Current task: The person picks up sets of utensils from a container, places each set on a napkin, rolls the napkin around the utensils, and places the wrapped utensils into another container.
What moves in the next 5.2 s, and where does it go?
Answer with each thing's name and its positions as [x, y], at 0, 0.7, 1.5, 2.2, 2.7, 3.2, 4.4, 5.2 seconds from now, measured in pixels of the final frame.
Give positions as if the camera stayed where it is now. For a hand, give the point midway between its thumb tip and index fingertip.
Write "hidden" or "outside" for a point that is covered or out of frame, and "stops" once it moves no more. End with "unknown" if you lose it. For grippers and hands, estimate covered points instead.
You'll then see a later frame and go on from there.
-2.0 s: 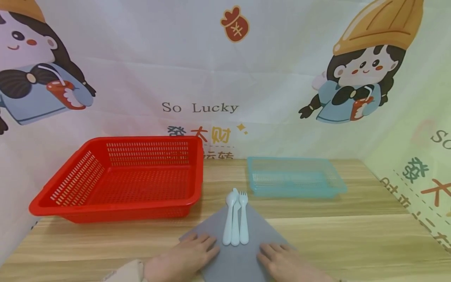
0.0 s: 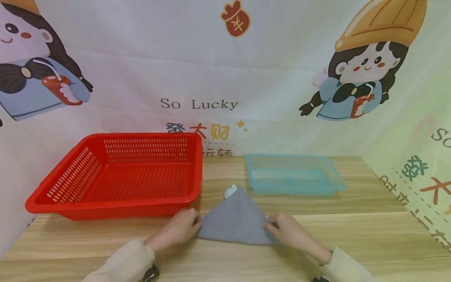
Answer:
left hand: [196, 220] [232, 238] unknown
right hand: [259, 223] [255, 222] [238, 238] [240, 250] [258, 254] [280, 246] [222, 231] [222, 233]

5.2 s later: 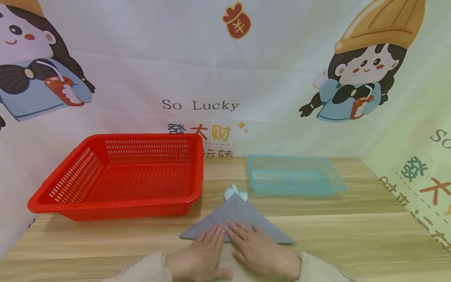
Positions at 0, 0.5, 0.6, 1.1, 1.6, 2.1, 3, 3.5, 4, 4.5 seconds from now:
left hand: [224, 245] [217, 247] [213, 247] [197, 243] [227, 246] [242, 241] [245, 242] unknown

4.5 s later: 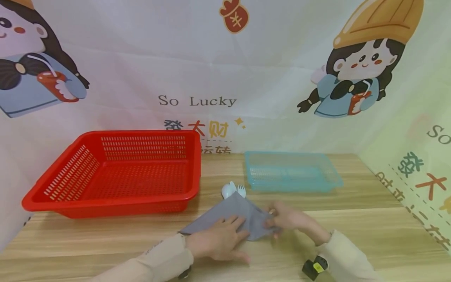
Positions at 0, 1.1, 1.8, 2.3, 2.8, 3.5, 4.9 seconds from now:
gray cloth napkin: [237, 213] [233, 210] [233, 213] [232, 213] [231, 214] [226, 215] [226, 214]
left hand: [244, 237] [235, 228] [228, 213] [218, 216] [213, 220] [228, 240] [231, 245]
right hand: [255, 216] [233, 204] [229, 202] [228, 225] [227, 228] stops

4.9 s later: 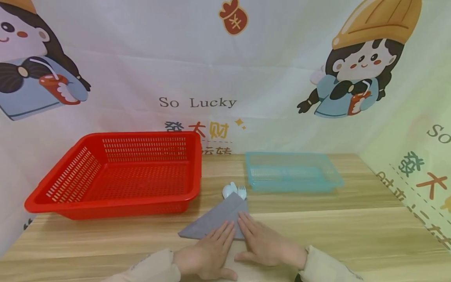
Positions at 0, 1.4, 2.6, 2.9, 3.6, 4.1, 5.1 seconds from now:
left hand: [232, 246] [220, 236] [211, 231] [214, 226] [217, 221] [218, 223] [217, 229]
right hand: [230, 231] [221, 232] [221, 233] [222, 233] [222, 231] [224, 233] [226, 232]

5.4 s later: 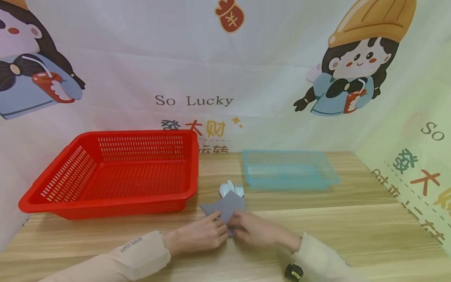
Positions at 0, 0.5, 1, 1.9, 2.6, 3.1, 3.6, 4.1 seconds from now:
left hand: [216, 228] [223, 226] [215, 216] [223, 222] [229, 229] [228, 228] [223, 216] [223, 218]
right hand: [224, 222] [228, 220] [228, 217] [233, 217] [239, 223] [242, 224] [236, 213] [233, 216]

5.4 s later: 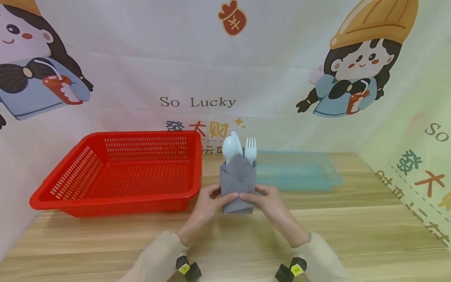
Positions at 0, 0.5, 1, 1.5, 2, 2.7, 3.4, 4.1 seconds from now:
gray cloth napkin: [237, 183] [236, 180] [230, 172] [228, 172] [227, 175] [226, 175] [227, 177] [236, 176]
pale blue plastic utensil set: [238, 150] [239, 146] [225, 139] [220, 139] [219, 143] [214, 142] [217, 143] [235, 141]
left hand: [230, 185] [233, 184] [227, 178] [226, 174] [227, 169] [224, 165] [226, 169] [231, 183]

